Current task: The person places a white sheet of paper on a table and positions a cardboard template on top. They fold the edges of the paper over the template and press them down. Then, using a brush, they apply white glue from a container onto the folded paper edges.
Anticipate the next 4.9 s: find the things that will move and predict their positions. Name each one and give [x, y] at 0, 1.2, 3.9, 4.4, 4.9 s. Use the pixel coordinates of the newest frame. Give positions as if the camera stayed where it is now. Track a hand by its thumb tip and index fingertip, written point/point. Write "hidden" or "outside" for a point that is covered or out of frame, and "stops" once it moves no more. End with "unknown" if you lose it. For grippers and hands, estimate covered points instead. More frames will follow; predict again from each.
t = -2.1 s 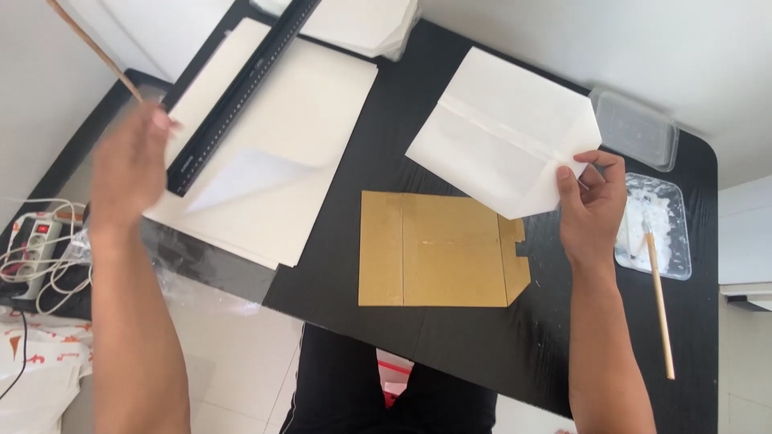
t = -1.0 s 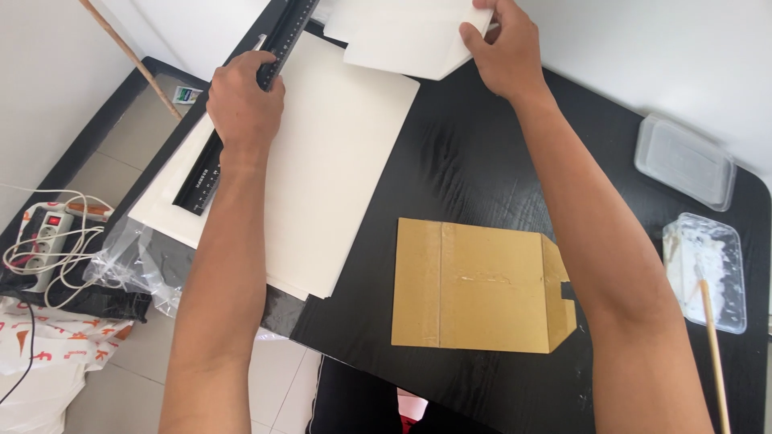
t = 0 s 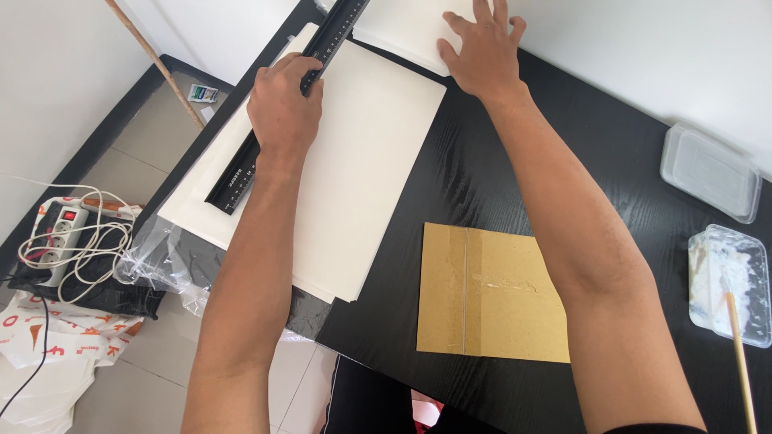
folded white paper bag: [416, 22] [420, 16] [472, 101] stops
black ruler: [289, 99] [316, 90] [352, 231] stops
left hand: [314, 85]/[317, 66] [330, 99]/[331, 82] [392, 334]/[393, 330] [369, 307]/[349, 292] [358, 293]/[353, 294]
right hand: [441, 40]/[447, 19] [416, 66]/[443, 28] unknown

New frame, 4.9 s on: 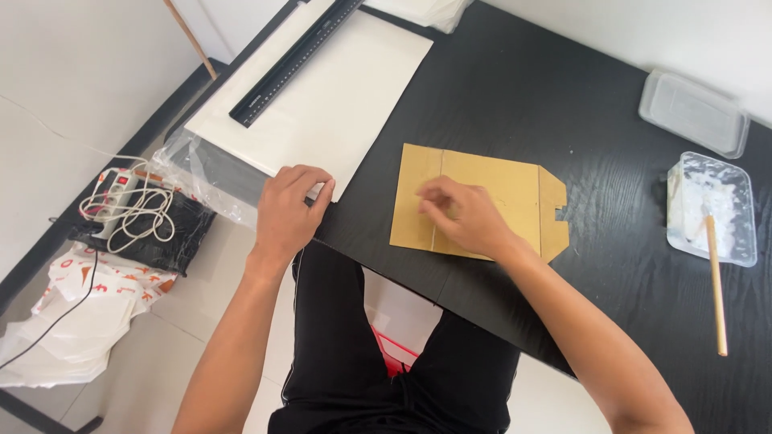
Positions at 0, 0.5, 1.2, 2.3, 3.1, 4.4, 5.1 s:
white paper sheet: [318, 101] [325, 102] [349, 124] [421, 222] [478, 227] [471, 240] [484, 236]
brown cardboard template: [479, 203] [479, 203] [479, 203] [511, 238] outside [476, 189] [503, 190]
left hand: [334, 183]/[331, 186] [329, 180]/[324, 177] [286, 124]/[271, 123] [420, 214]/[418, 188] [492, 216]/[506, 194] [450, 232]/[443, 203] [434, 234]/[450, 200]
right hand: [422, 206]/[417, 195] [352, 194]/[333, 179] [374, 237]/[350, 219] [526, 349]/[543, 289] outside [498, 246]/[523, 209] [549, 301]/[556, 249]

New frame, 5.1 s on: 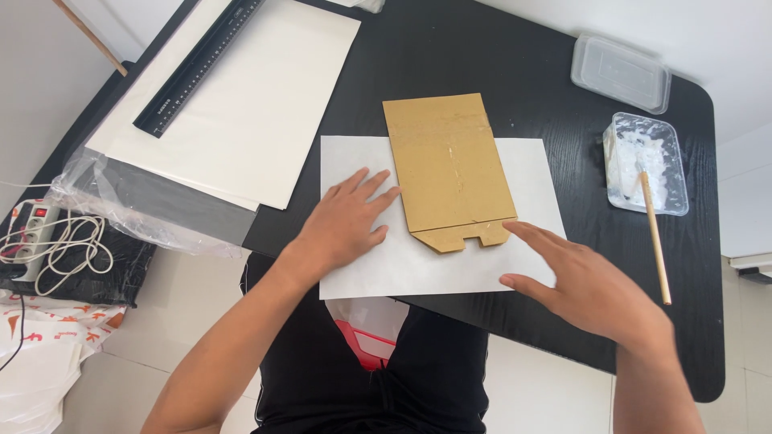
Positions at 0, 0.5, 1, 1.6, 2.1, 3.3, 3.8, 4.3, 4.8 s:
white paper sheet: [437, 219] [430, 206] [439, 209] [429, 215] [434, 213] [439, 207] [446, 203] stops
left hand: [385, 226]/[398, 188] [411, 238]/[416, 200] [409, 234]/[408, 200] [402, 238]/[405, 203] [402, 235]/[404, 199] [388, 179]/[390, 161] [400, 182]/[401, 163] [396, 183]/[397, 165] [395, 190]/[398, 169]
right hand: [504, 278]/[505, 224] [637, 410]/[638, 401] [534, 281]/[517, 263] [473, 210]/[488, 178] [478, 208]/[486, 179] [487, 206]/[487, 181] [510, 197]/[516, 177] [507, 200]/[509, 176] [506, 200]/[508, 175]

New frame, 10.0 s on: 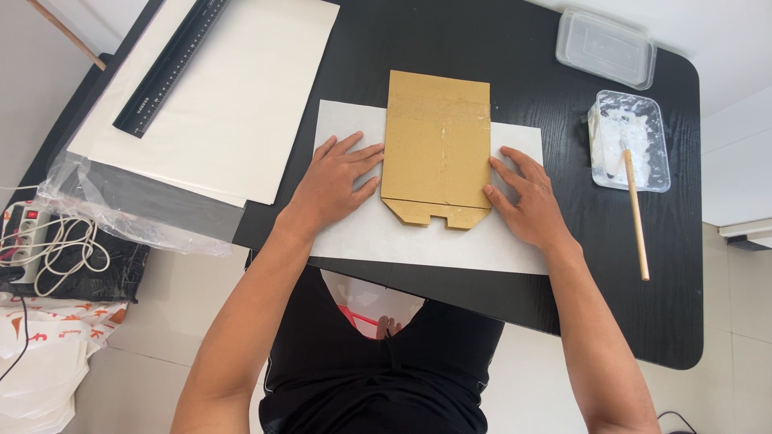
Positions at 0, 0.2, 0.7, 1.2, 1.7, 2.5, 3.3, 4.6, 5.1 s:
left hand: [379, 178]/[385, 156] [378, 177]/[384, 155] [379, 178]/[384, 155] [378, 178]/[385, 159] [380, 178]/[384, 157] [350, 162]/[343, 138] [326, 160]/[325, 147] [443, 176]/[447, 161] [346, 170]/[332, 138]

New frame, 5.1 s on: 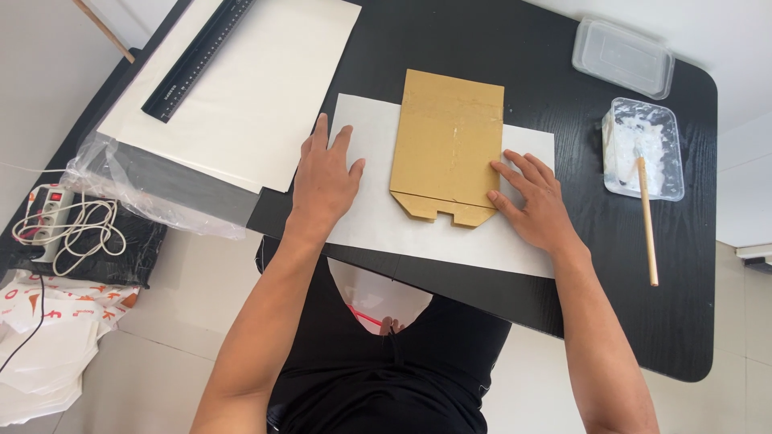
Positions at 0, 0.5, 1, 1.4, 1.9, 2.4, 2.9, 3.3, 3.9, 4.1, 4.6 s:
white paper sheet: [439, 187] [443, 187] [438, 184] [440, 187] [444, 190] [444, 190] [436, 201] [442, 204] [451, 202] stops
brown cardboard template: [449, 147] [449, 147] [449, 147] [449, 147] [449, 147] [449, 147] [427, 164] [426, 167] [432, 165] stops
left hand: [359, 163]/[347, 132] [368, 165]/[365, 132] [332, 145]/[327, 115] [408, 127]/[407, 132] [459, 174]/[453, 174] [457, 176]/[451, 175] [424, 186]/[437, 185] [429, 202]/[444, 194] [439, 203]/[455, 191] [441, 204]/[457, 193] [441, 209]/[450, 187]
right hand: [488, 190]/[491, 164] [487, 189]/[491, 163] [488, 189]/[492, 164] [487, 191]/[494, 163] [488, 191]/[494, 163] [488, 193]/[491, 164] [473, 201]/[471, 164] [496, 182]/[505, 140] [547, 153]/[563, 117] [534, 150]/[537, 150] [472, 183]/[473, 181]

